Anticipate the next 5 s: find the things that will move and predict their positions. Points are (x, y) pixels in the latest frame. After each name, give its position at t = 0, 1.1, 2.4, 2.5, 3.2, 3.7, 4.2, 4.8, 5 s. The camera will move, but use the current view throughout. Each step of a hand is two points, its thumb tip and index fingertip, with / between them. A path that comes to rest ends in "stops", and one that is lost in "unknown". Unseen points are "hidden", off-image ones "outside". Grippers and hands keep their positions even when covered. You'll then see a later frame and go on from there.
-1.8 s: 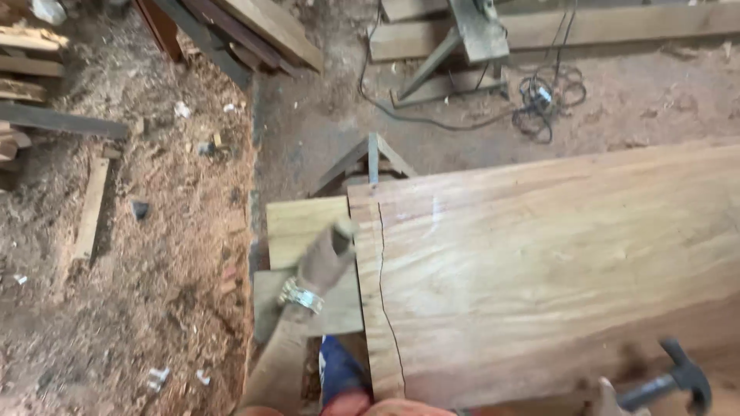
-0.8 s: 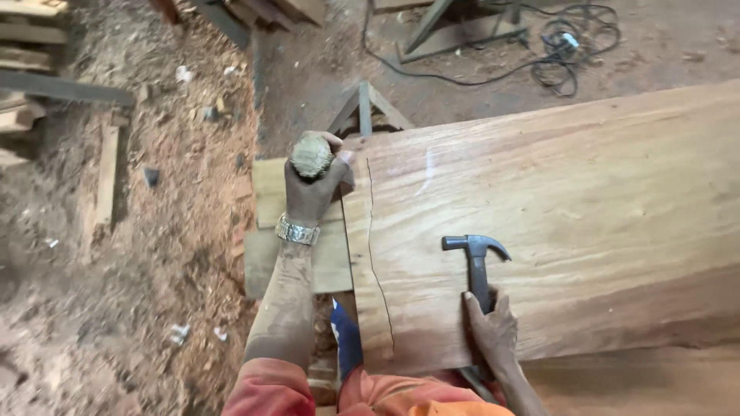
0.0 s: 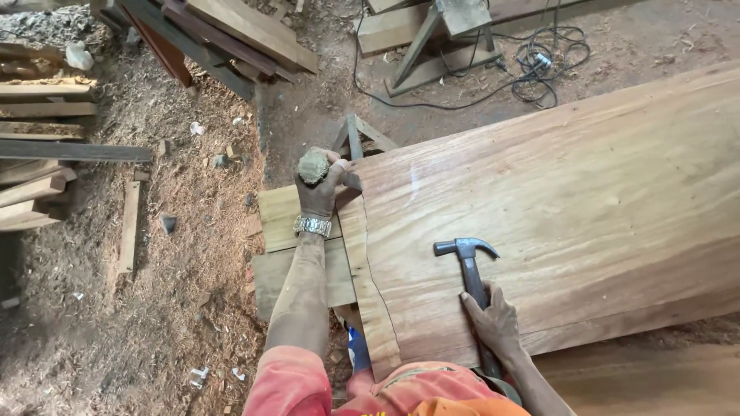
claw hammer with dark handle: (473, 282) (475, 282) (475, 283) (475, 284) (476, 285) (475, 286) (459, 239) (446, 238) (445, 236)
wooden-handled chisel: (320, 171) (323, 172) (324, 164) (323, 165) (329, 161) (335, 162) (338, 158) (329, 161) (330, 161)
left hand: (343, 162)/(338, 162) (344, 162)/(339, 161) (346, 155)/(342, 156) (346, 155)/(342, 155) (350, 153)/(349, 155) (358, 156)/(352, 155) (360, 156)/(351, 154) (353, 157)/(346, 156) (354, 160)/(345, 156)
right hand: (465, 296)/(481, 287) (467, 295)/(484, 289) (468, 298)/(484, 291) (467, 299)/(485, 291) (468, 302)/(487, 293) (467, 311)/(489, 294) (455, 271)/(475, 253) (441, 268)/(457, 248) (440, 267)/(457, 246)

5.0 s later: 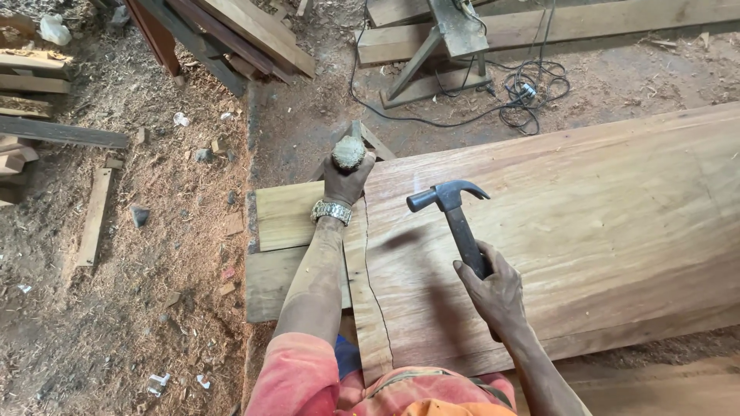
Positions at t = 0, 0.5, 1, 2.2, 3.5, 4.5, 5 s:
claw hammer with dark handle: (462, 235) (455, 229) (454, 227) (431, 194) (396, 176) (437, 134) (460, 110)
wooden-handled chisel: (349, 156) (349, 157) (346, 156) (355, 159) (360, 170) (361, 157) (362, 158)
left hand: (373, 157)/(363, 153) (372, 158)/(361, 154) (371, 157)/(362, 152) (379, 166)/(366, 155) (384, 166)/(375, 159) (387, 162)/(376, 155) (388, 159)/(366, 147)
right hand: (457, 264)/(472, 245) (452, 260)/(466, 241) (451, 259)/(465, 240) (431, 228)/(446, 200) (409, 207)/(419, 165) (426, 188)/(438, 141) (430, 174)/(454, 119)

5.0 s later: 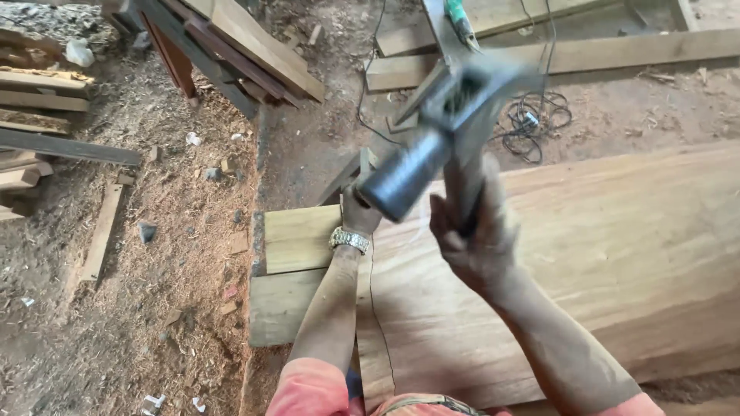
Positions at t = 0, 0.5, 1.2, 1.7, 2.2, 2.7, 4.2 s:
claw hammer with dark handle: (465, 150) (432, 159) (403, 204) (461, 222) (474, 226) stops
wooden-handled chisel: (365, 186) (366, 188) (364, 204) (353, 196) (356, 189) (356, 187) (354, 180)
left hand: (390, 188)/(370, 176) (389, 191)/(371, 178) (386, 199)/(375, 192) (375, 190)/(371, 190) (379, 186)/(374, 187) (379, 183)/(374, 182) (374, 175)/(369, 178)
right hand: (435, 208)/(459, 159) (425, 212)/(447, 162) (426, 242)/(426, 198) (457, 254)/(473, 239) (468, 261)/(483, 242) (468, 264)/(483, 245) (469, 268)/(484, 249)

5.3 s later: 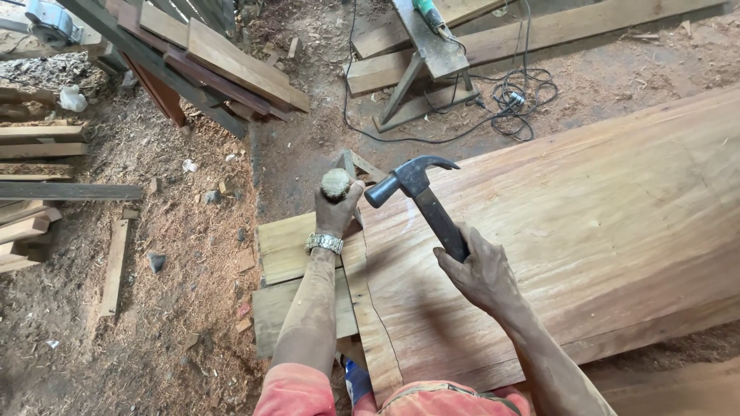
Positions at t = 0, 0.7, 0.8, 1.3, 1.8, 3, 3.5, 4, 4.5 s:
claw hammer with dark handle: (434, 214) (409, 211) (408, 213) (400, 209) (390, 209) (405, 169) (379, 175) (390, 175) (386, 196)
wooden-handled chisel: (339, 190) (342, 186) (340, 186) (344, 187) (351, 199) stops
left hand: (361, 183)/(355, 184) (367, 195)/(341, 181) (368, 194)/(341, 182) (369, 195)/(359, 190) (369, 198)/(363, 197) (370, 200)/(356, 184) (373, 198)/(361, 190) (372, 197)/(356, 185) (367, 199)/(361, 201)
right hand: (437, 251)/(452, 234) (418, 248)/(430, 230) (417, 249)/(428, 230) (412, 247)/(423, 226) (403, 242)/(413, 221) (405, 226)/(418, 192) (404, 225)/(412, 198) (411, 222)/(415, 188) (413, 229)/(416, 194)

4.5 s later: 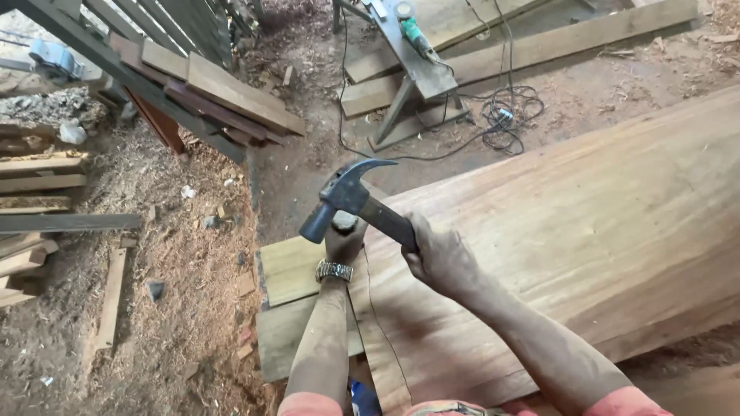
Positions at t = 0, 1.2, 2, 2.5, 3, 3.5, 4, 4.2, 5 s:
claw hammer with dark handle: (382, 217) (436, 235) (427, 237) (416, 240) (403, 242) (396, 243) (384, 235) (389, 228) (396, 210)
left hand: (363, 219)/(358, 221) (353, 207)/(349, 210) (358, 214)/(355, 215) (360, 225)/(341, 213) (363, 231)/(335, 220) (362, 228)/(354, 229) (366, 226)/(358, 222) stops
right hand: (410, 249)/(411, 215) (448, 268)/(456, 253) (443, 270)/(450, 250) (437, 273)/(445, 257) (429, 272)/(437, 257) (424, 275)/(428, 255) (416, 269)/(418, 244) (415, 266)/(420, 236) (412, 259)/(415, 225)

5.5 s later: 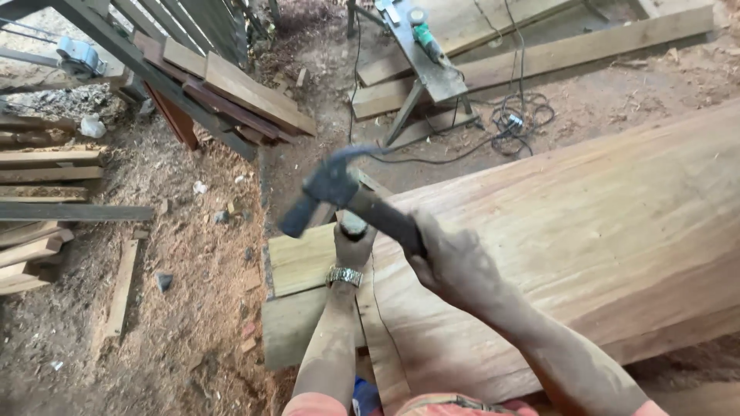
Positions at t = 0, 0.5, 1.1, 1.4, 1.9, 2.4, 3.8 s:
claw hammer with dark handle: (372, 210) (373, 221) (392, 215) (396, 227) (444, 229) (492, 301) (485, 315)
wooden-handled chisel: (353, 224) (352, 230) (360, 228) (350, 222) (333, 211) (310, 233) (331, 320)
left hand: (375, 221)/(359, 209) (378, 225)/(367, 212) (381, 222)/(363, 208) (379, 210)/(369, 200) (344, 198)/(341, 198) (334, 222)/(329, 216) (356, 305)/(349, 305)
right hand: (413, 251)/(415, 218) (420, 249)/(415, 226) (425, 246)/(422, 216) (436, 237)/(430, 228) (451, 260)/(460, 244) (485, 333)/(497, 327) (479, 340)/(501, 337)

